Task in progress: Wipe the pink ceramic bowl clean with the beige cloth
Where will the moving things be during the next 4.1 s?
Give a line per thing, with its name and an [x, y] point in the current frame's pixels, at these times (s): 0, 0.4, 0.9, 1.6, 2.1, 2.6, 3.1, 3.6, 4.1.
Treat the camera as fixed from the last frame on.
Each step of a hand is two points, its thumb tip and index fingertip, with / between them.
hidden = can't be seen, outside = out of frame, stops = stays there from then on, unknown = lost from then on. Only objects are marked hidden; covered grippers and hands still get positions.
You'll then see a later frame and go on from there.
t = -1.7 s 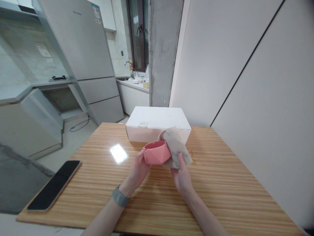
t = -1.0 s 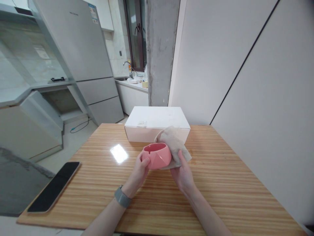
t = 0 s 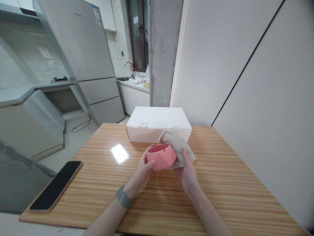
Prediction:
pink ceramic bowl: [161, 156] [157, 155] [160, 155] [157, 154] [162, 153] [160, 154] [155, 151] stops
left hand: [154, 160]/[155, 145] [152, 156]/[151, 143] [150, 154]/[151, 142] [152, 156]/[151, 143] [157, 163]/[153, 143] [156, 162]/[151, 142] [154, 155]/[147, 142] [155, 159]/[147, 141] [158, 158]/[145, 140]

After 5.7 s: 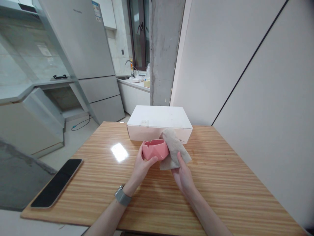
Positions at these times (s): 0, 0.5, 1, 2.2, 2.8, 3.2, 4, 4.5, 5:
left hand: [156, 154]/[148, 140] [157, 156]/[148, 140] [162, 162]/[146, 140] [162, 159]/[145, 138] [155, 156]/[152, 141] [153, 154]/[149, 142] [151, 153]/[147, 139] [157, 161]/[148, 141] [156, 156]/[144, 139]

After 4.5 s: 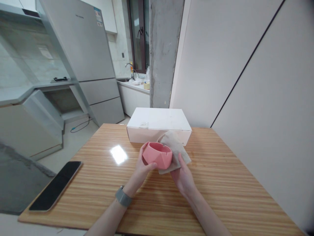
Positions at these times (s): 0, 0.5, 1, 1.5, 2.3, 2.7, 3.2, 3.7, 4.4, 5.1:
left hand: [157, 163]/[148, 143] [155, 158]/[144, 141] [149, 153]/[147, 141] [158, 163]/[150, 143] [146, 151]/[146, 141] [155, 160]/[150, 145] [160, 161]/[148, 142] [152, 156]/[146, 141] [161, 162]/[146, 142] [154, 157]/[160, 149]
right hand: [178, 151]/[168, 147] [175, 153]/[168, 149] [181, 151]/[175, 147] [181, 151]/[171, 146] [180, 152]/[174, 148] [180, 151]/[171, 147] [177, 152]/[170, 147] [180, 151]/[173, 145] [177, 152]/[169, 147] [182, 156]/[175, 150]

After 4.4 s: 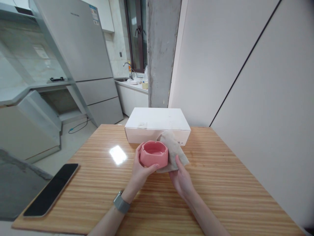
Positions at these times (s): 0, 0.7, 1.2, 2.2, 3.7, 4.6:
beige cloth: [173, 151] [178, 148] [175, 149] [173, 150] [170, 154] [172, 150]
left hand: [159, 164]/[145, 143] [153, 158]/[158, 149] [149, 158]/[154, 151] [151, 159]/[152, 146] [159, 163]/[141, 143] [162, 167]/[149, 143]
right hand: [176, 153]/[168, 147] [181, 157]/[174, 151] [177, 154]/[169, 149] stops

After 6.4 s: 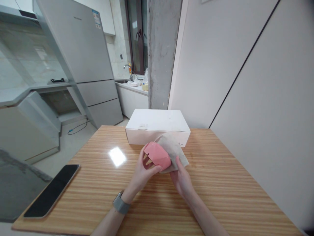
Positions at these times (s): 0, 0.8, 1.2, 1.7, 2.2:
pink ceramic bowl: [158, 156] [155, 154] [156, 159] [155, 163] [154, 161]
left hand: [161, 165]/[148, 143] [154, 159]/[145, 145] [152, 155]/[155, 148] [147, 152]/[156, 152] [145, 151]/[156, 151]
right hand: [176, 155]/[168, 151] [174, 159]/[167, 155] [176, 160]/[168, 155] [181, 155]/[174, 152] [180, 154]/[175, 151]

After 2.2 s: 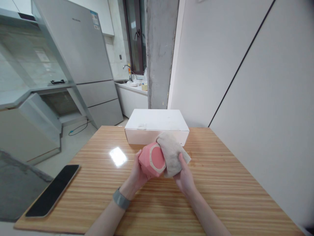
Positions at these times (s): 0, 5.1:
pink ceramic bowl: [153, 161] [159, 166]
left hand: [143, 150]/[155, 150] [148, 154]/[162, 162]

